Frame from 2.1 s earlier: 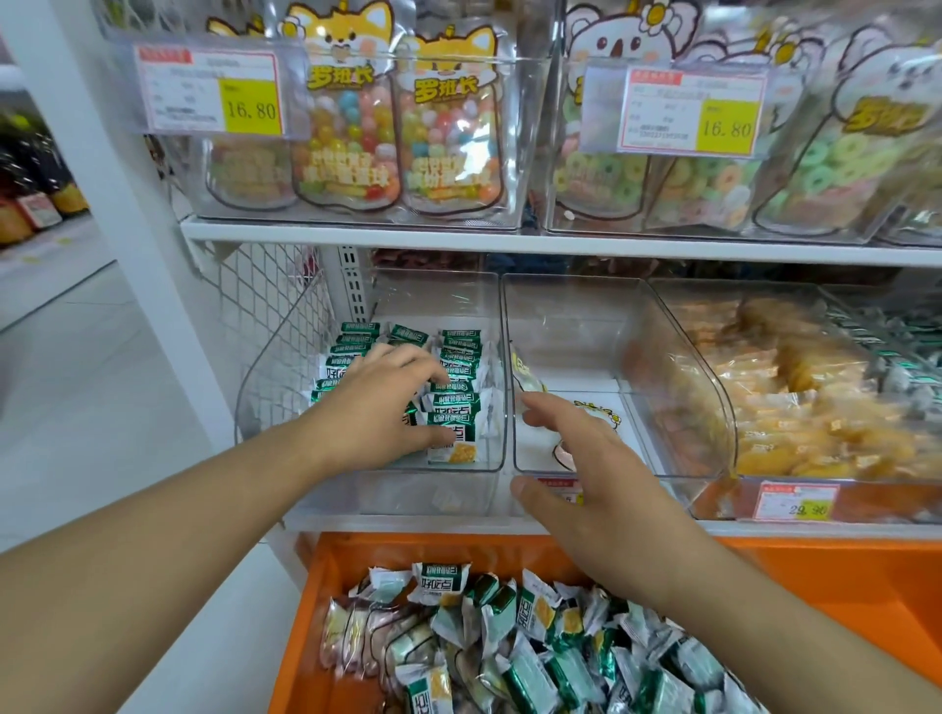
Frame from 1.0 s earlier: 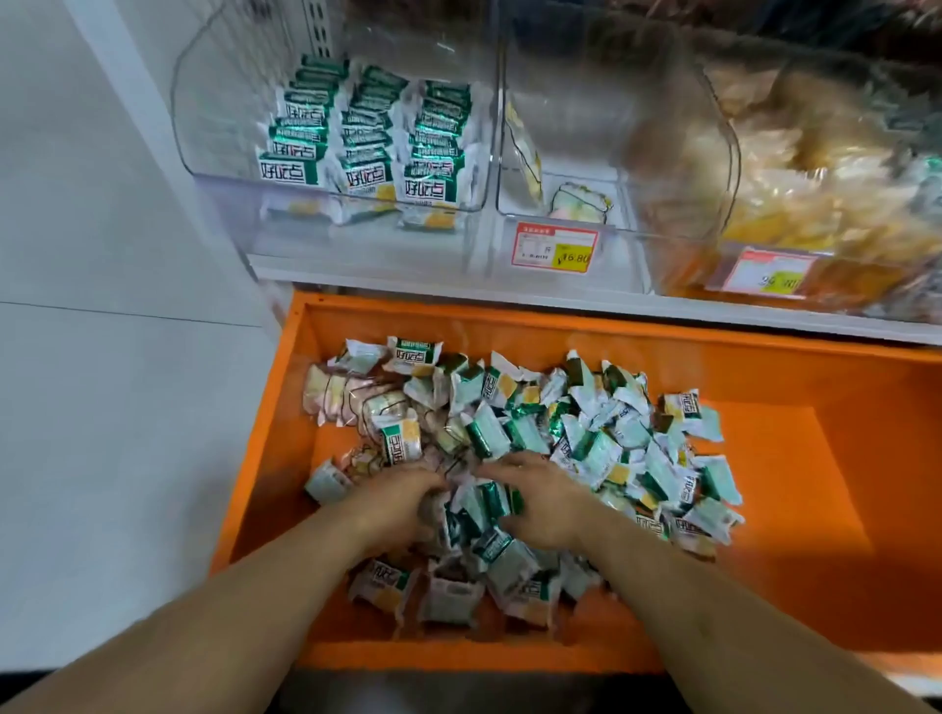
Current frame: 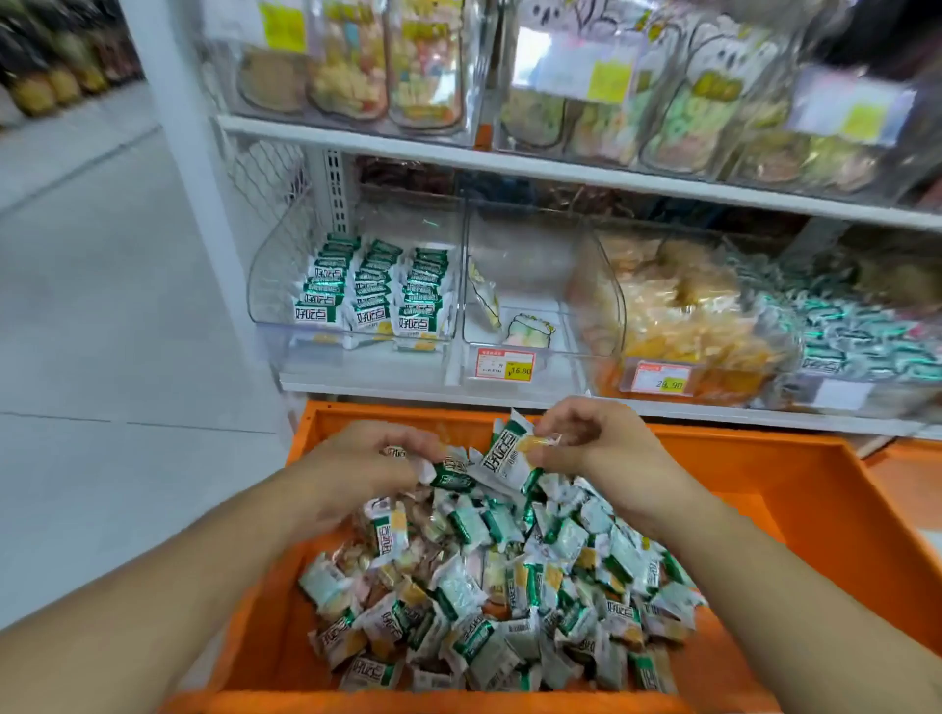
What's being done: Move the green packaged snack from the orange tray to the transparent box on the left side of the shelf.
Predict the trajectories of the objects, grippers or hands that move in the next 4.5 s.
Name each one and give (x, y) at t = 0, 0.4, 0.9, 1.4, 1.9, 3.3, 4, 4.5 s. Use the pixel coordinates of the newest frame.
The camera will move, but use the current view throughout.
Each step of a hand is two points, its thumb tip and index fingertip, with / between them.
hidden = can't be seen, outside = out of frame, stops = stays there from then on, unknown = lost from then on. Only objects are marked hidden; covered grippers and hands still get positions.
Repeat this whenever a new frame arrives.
bunch of green and white snack packets: (486, 462) (490, 405) (488, 379) (475, 384) (472, 386) (416, 340) (422, 320) (413, 345)
left hand: (427, 487)/(447, 461) (430, 440)/(435, 379) (421, 386)/(408, 365) (442, 405)/(451, 392) (448, 388)/(448, 374) (435, 365)/(418, 305) (434, 331)/(432, 294) (410, 322)/(412, 309)
right hand: (525, 456)/(538, 441) (575, 413)/(578, 382) (567, 367)/(571, 347) (530, 390)/(539, 372) (508, 386)/(526, 348) (442, 356)/(440, 333) (486, 341)/(492, 320) (488, 346)/(489, 330)

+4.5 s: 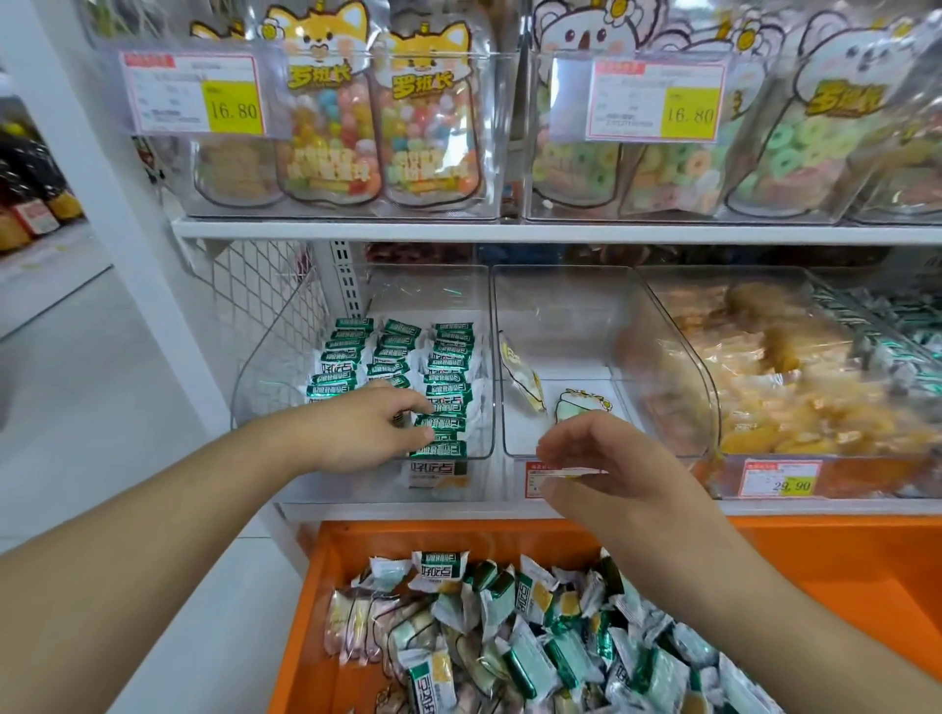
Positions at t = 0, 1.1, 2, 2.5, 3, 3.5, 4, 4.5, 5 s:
bunch of green and white snack packets: hidden hidden hidden hidden (430, 678) (428, 682) (508, 637) (490, 675) (433, 650)
left hand: (435, 431)/(435, 406) (435, 423)/(430, 412) (449, 453)/(460, 432) (473, 683)/(469, 657) (442, 687)/(406, 669) (425, 692)/(407, 693) (471, 612)/(452, 587) (493, 666)/(487, 630) (470, 664)/(416, 607)
right hand: (544, 479)/(543, 456) (555, 491)/(549, 465) (565, 522)/(562, 496) (583, 648)/(581, 621) (518, 688)/(519, 616) (501, 686)/(514, 626) (553, 645)/(539, 606) (515, 660)/(521, 629) (557, 619)/(553, 596)

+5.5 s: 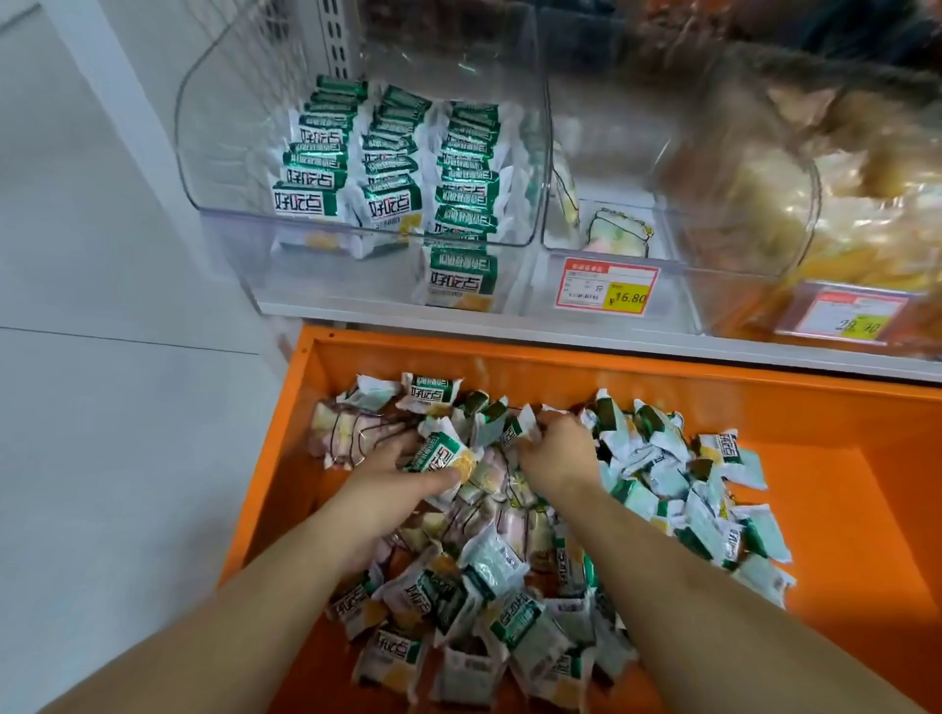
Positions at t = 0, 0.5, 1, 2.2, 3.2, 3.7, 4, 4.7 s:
bunch of green and white snack packets: (442, 458) (471, 401) (514, 374) (366, 169) (376, 231) (379, 238) (376, 242) (368, 251)
left hand: (472, 460)/(426, 425) (456, 452)/(447, 391) (494, 495)/(467, 321) (356, 217)/(360, 120) (354, 176)/(390, 164) (367, 200)/(390, 182) (380, 203)/(383, 188) (366, 193)/(388, 152)
right hand: (522, 446)/(528, 442) (614, 405)/(608, 379) (614, 394)/(609, 356) (547, 297)/(555, 225) (552, 306)/(555, 235) (548, 312)/(550, 243) (555, 309)/(556, 243) (554, 313)/(554, 253)

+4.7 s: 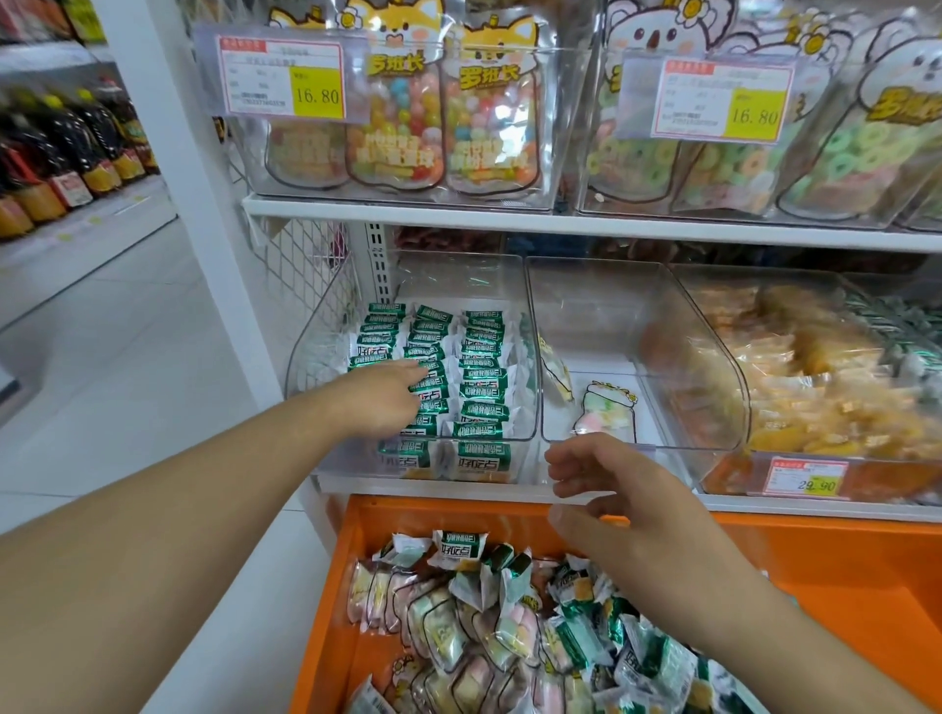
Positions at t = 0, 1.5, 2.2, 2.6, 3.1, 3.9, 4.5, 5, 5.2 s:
bunch of green and white snack packets: hidden hidden hidden (601, 640) (616, 656) (586, 580) (522, 652) (500, 713) (502, 704)
left hand: (407, 396)/(422, 360) outside/(519, 702) outside (554, 694)/(571, 646) (552, 691)/(541, 601) (575, 664)/(564, 576) (553, 668)/(490, 602) (533, 701)/(471, 682) (518, 710)/(475, 709)
right hand: (553, 508)/(548, 464) (656, 699)/(646, 628) (690, 697)/(676, 660) (636, 635)/(624, 592) (674, 670)/(661, 608) (622, 595)/(629, 551) (613, 675)/(601, 636) outside outside/(576, 707)

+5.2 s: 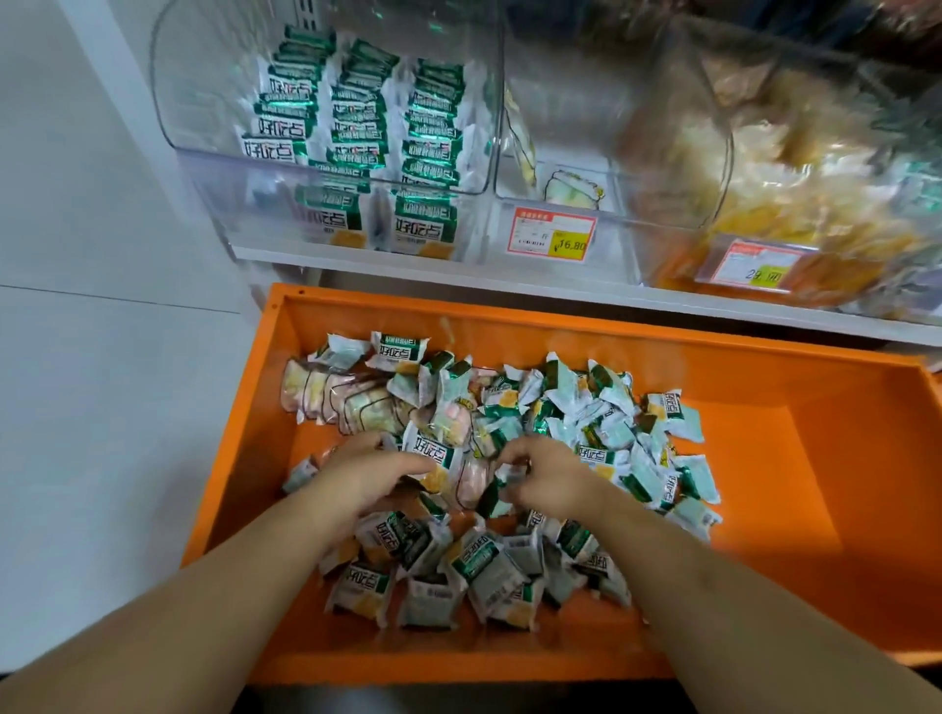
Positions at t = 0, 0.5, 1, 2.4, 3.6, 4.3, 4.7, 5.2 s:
bunch of green and white snack packets: (431, 459) (469, 374) (487, 340) (299, 162) (240, 126) (247, 125) (238, 120) (239, 120)
left hand: (445, 462)/(406, 463) (460, 386)/(409, 374) (451, 326)/(526, 337) (334, 294)/(317, 114) (210, 107)/(208, 17) (238, 150)/(250, 64) (234, 149)/(241, 53) (236, 156)/(242, 59)
right hand: (500, 493)/(498, 469) (575, 392)/(585, 361) (517, 374)/(539, 294) (276, 244)/(310, 113) (218, 86)/(235, 103) (293, 100)/(278, 115) (295, 116)/(267, 122) (329, 122)/(339, 145)

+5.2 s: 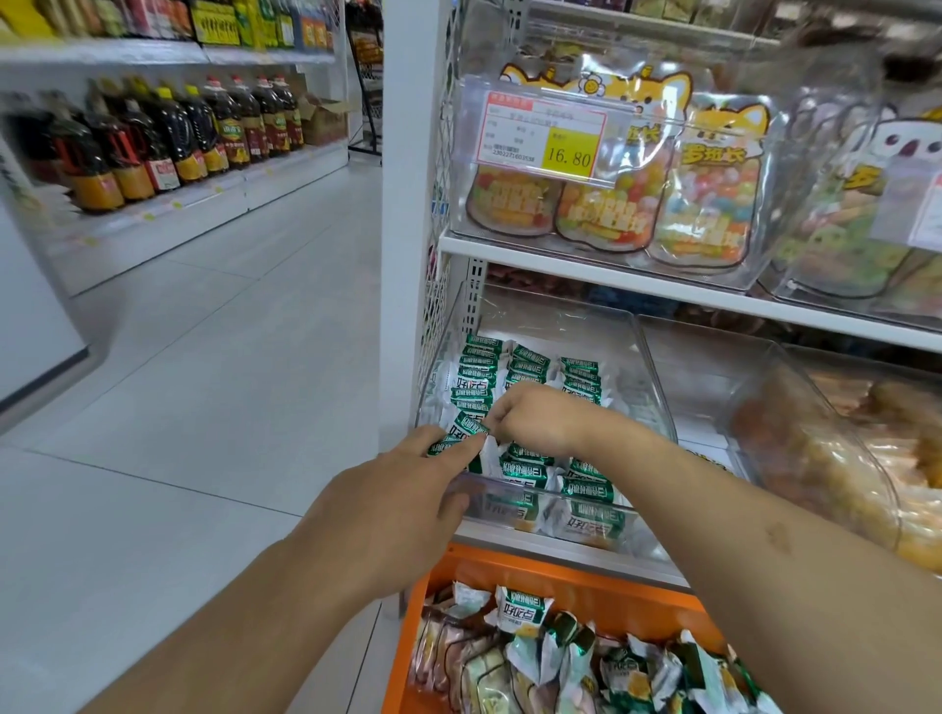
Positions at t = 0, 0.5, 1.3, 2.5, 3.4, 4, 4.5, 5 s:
left hand: (471, 480)/(489, 412) (480, 480)/(494, 411) (448, 454)/(479, 384) (447, 464)/(480, 416) (464, 484)/(495, 437) (451, 481)/(489, 439) (462, 479)/(487, 440) (461, 478)/(480, 438)
right hand: (519, 430)/(524, 447) (510, 419)/(480, 402) (487, 430)/(487, 435) (578, 472)/(488, 471) (550, 460)/(479, 457) (500, 447)/(479, 452) (485, 441)/(482, 446) (478, 461)/(474, 450)

